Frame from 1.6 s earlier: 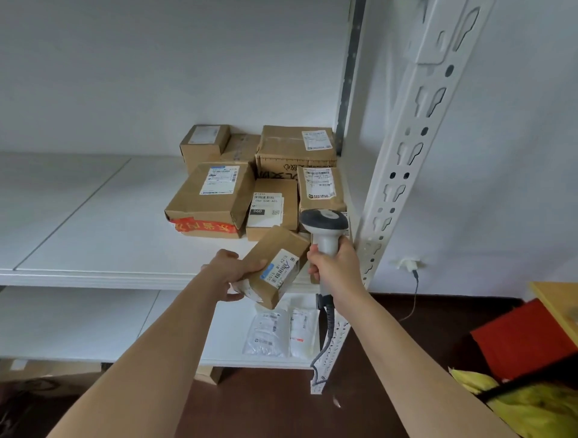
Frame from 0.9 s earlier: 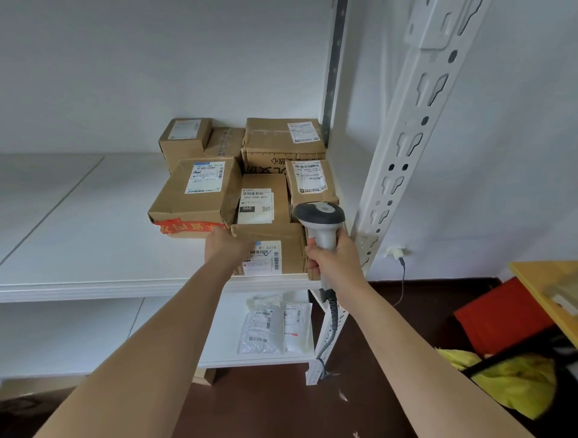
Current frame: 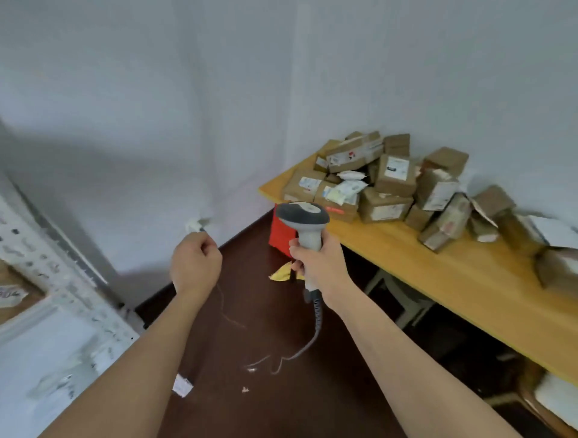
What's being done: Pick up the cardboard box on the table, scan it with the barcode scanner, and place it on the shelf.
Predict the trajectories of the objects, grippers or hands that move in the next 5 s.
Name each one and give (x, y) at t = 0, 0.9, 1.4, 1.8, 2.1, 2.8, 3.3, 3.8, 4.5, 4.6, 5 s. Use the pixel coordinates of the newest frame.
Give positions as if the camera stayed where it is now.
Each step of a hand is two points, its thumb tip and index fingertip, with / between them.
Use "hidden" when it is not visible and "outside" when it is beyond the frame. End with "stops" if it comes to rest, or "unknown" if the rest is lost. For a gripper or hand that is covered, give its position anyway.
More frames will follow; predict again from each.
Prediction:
gray barcode scanner: (308, 236) (538, 219) (521, 223) (510, 229) (515, 239) (520, 248) (517, 239) (513, 231) (538, 230) (538, 230) (530, 244)
long cardboard box with red-printed tape: (448, 223) (448, 223) (449, 228) (438, 258) (438, 265) (443, 271) (434, 272) (445, 272) stops
left hand: (204, 249)/(215, 252) (455, 221)/(435, 219) (453, 235)/(438, 235) (446, 272)/(426, 263) (443, 282)/(423, 254) (440, 266)/(417, 275) (444, 283)/(431, 292) (459, 280)/(452, 289) (461, 281)/(448, 291) (462, 280)/(448, 291) (462, 275)/(442, 282)
right hand: (290, 251)/(295, 240) (522, 220)/(525, 218) (509, 224)/(510, 223) (501, 234)/(499, 232) (503, 243)/(503, 241) (507, 250)/(508, 250) (511, 232)/(509, 238) (508, 224)/(505, 229) (534, 223)/(529, 229) (536, 223)/(528, 230) (516, 247)/(522, 245)

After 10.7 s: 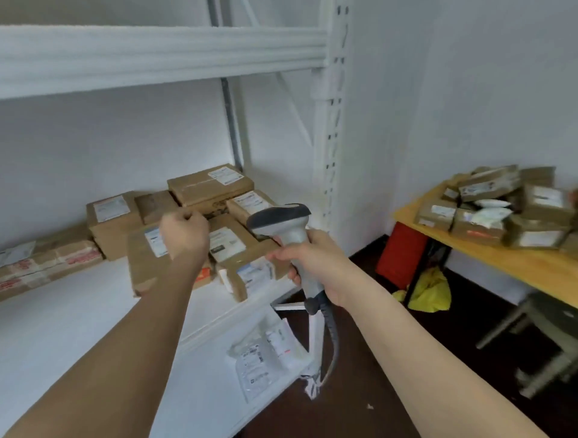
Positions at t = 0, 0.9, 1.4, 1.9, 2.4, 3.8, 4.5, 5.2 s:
gray barcode scanner: (291, 239) outside outside outside outside outside outside outside
flat cardboard box with 060 label: hidden (550, 200) (550, 200) (556, 193) (564, 195) outside outside outside
left hand: (191, 227)/(200, 229) (519, 220)/(524, 227) (544, 216)/(554, 216) (525, 202)/(509, 206) (535, 212)/(530, 218) (564, 279)/(565, 281) (572, 277)/(567, 280) outside/(558, 294)
right hand: (270, 257)/(273, 249) outside outside outside outside outside outside outside

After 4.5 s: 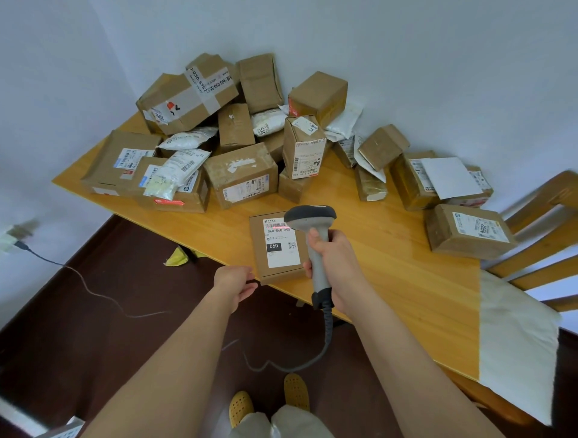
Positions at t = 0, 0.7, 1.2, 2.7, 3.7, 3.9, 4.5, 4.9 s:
gray barcode scanner: (315, 238) (333, 237) (339, 235) (63, 365) hidden hidden hidden hidden
flat cardboard box with 060 label: (279, 245) (284, 244) (287, 248) outside hidden hidden hidden hidden
left hand: (249, 270)/(250, 270) (275, 263)/(257, 274) (274, 262)/(258, 267) outside unknown
right hand: (308, 229)/(311, 236) (324, 227)/(328, 235) (331, 224)/(331, 232) (18, 395)/(29, 370) unknown

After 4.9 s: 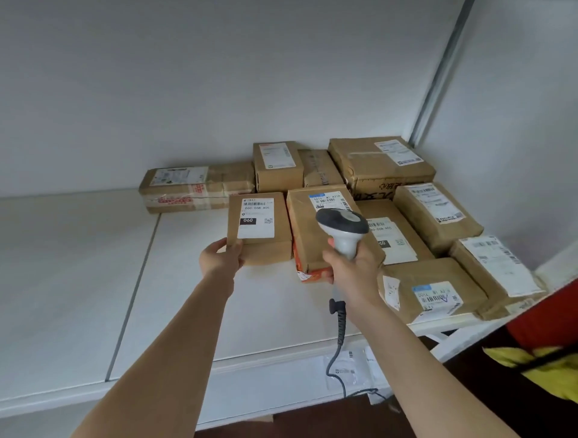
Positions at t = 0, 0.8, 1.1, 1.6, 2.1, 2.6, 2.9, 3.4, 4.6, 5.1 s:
gray barcode scanner: (343, 242) outside outside outside outside outside outside outside outside outside
left hand: (238, 241)/(229, 240) (562, 231)/(574, 237) outside outside outside outside outside outside outside outside
right hand: (327, 252)/(329, 240) outside outside outside outside outside outside outside outside outside

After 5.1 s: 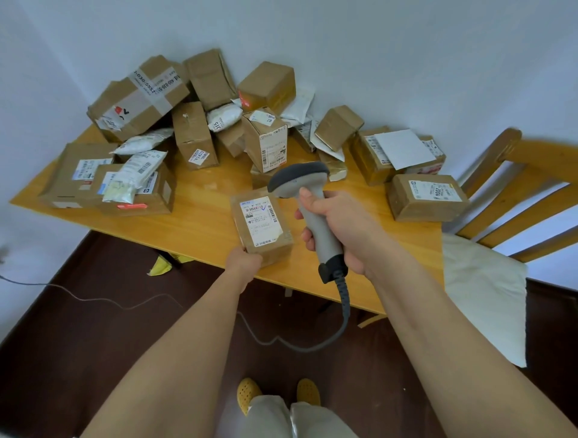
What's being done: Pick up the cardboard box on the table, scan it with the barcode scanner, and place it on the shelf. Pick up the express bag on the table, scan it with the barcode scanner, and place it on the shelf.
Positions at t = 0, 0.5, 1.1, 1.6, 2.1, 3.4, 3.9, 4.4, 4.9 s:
gray barcode scanner: (310, 206) (297, 220) (213, 234) outside hidden hidden hidden hidden outside
taped cardboard box with white label: (262, 224) (261, 226) (166, 247) outside hidden hidden hidden hidden hidden
left hand: (258, 256)/(255, 250) (253, 234)/(237, 242) (157, 265)/(154, 271) unknown
right hand: (294, 191)/(296, 203) (282, 227)/(288, 217) (198, 256)/(203, 235) outside unknown

